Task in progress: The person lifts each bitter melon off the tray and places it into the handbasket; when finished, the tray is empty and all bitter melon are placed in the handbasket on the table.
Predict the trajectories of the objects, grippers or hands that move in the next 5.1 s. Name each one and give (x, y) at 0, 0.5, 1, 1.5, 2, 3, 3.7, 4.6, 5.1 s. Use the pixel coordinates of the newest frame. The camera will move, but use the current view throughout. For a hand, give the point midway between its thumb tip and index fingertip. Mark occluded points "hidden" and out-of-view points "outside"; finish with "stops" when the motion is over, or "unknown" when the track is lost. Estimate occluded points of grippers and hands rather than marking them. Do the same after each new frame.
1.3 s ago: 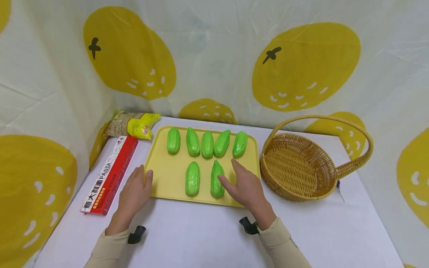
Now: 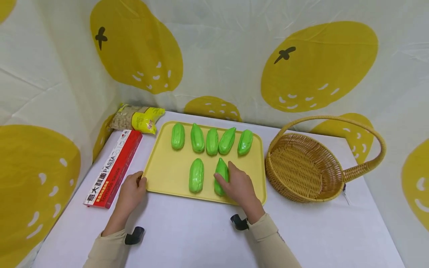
green bitter melon: (221, 178) (220, 177) (220, 176) (221, 175) (226, 170) (249, 166) (264, 165) (290, 166) (301, 167)
right hand: (226, 169) (225, 170) (225, 170) (226, 167) (231, 163) (255, 160) (272, 160) (299, 160) (311, 161)

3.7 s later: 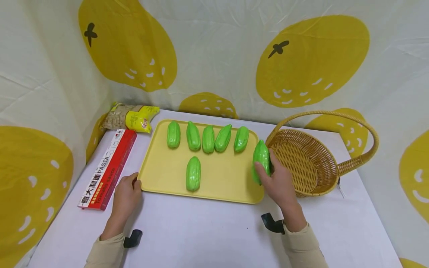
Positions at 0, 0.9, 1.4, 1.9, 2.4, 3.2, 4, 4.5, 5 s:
green bitter melon: (261, 162) (286, 162) (297, 163) (304, 165) stops
right hand: (268, 156) (295, 156) (307, 157) (314, 158) (314, 158) (310, 161) (308, 162) (313, 154) (300, 146)

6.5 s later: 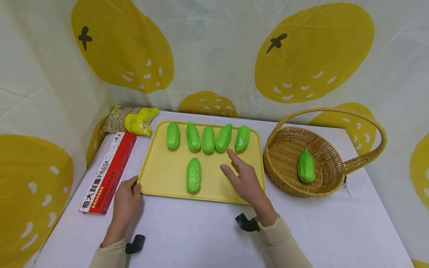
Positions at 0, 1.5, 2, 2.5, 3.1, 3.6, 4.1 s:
right hand: (229, 158) (201, 170) (199, 170) (197, 171) (196, 172) (196, 172) (200, 170)

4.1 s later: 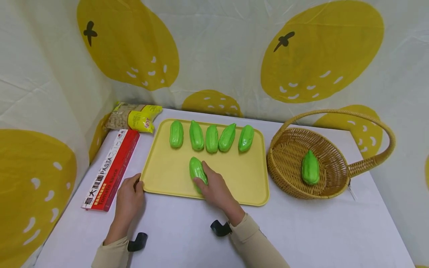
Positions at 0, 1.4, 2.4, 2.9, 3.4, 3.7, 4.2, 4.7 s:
green bitter melon: (198, 175) (231, 157) (262, 154) (284, 159) (295, 163) stops
right hand: (203, 169) (237, 152) (271, 150) (292, 155) (306, 156) (309, 157) (305, 157) (305, 156)

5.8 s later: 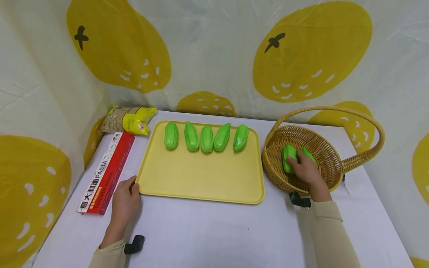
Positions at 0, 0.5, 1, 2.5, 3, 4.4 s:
right hand: (298, 152) (303, 150) (297, 143) (253, 138) (248, 134) (243, 133)

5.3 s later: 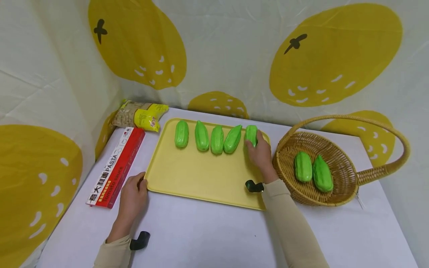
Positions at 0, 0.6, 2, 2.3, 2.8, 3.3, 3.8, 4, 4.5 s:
green bitter melon: (251, 138) (253, 137) (272, 148) (278, 151) (288, 158) (298, 158) (296, 160) (294, 161) (291, 160)
right hand: (257, 134) (259, 134) (279, 146) (286, 149) (297, 156) (306, 155) (305, 155) (303, 155) (299, 154)

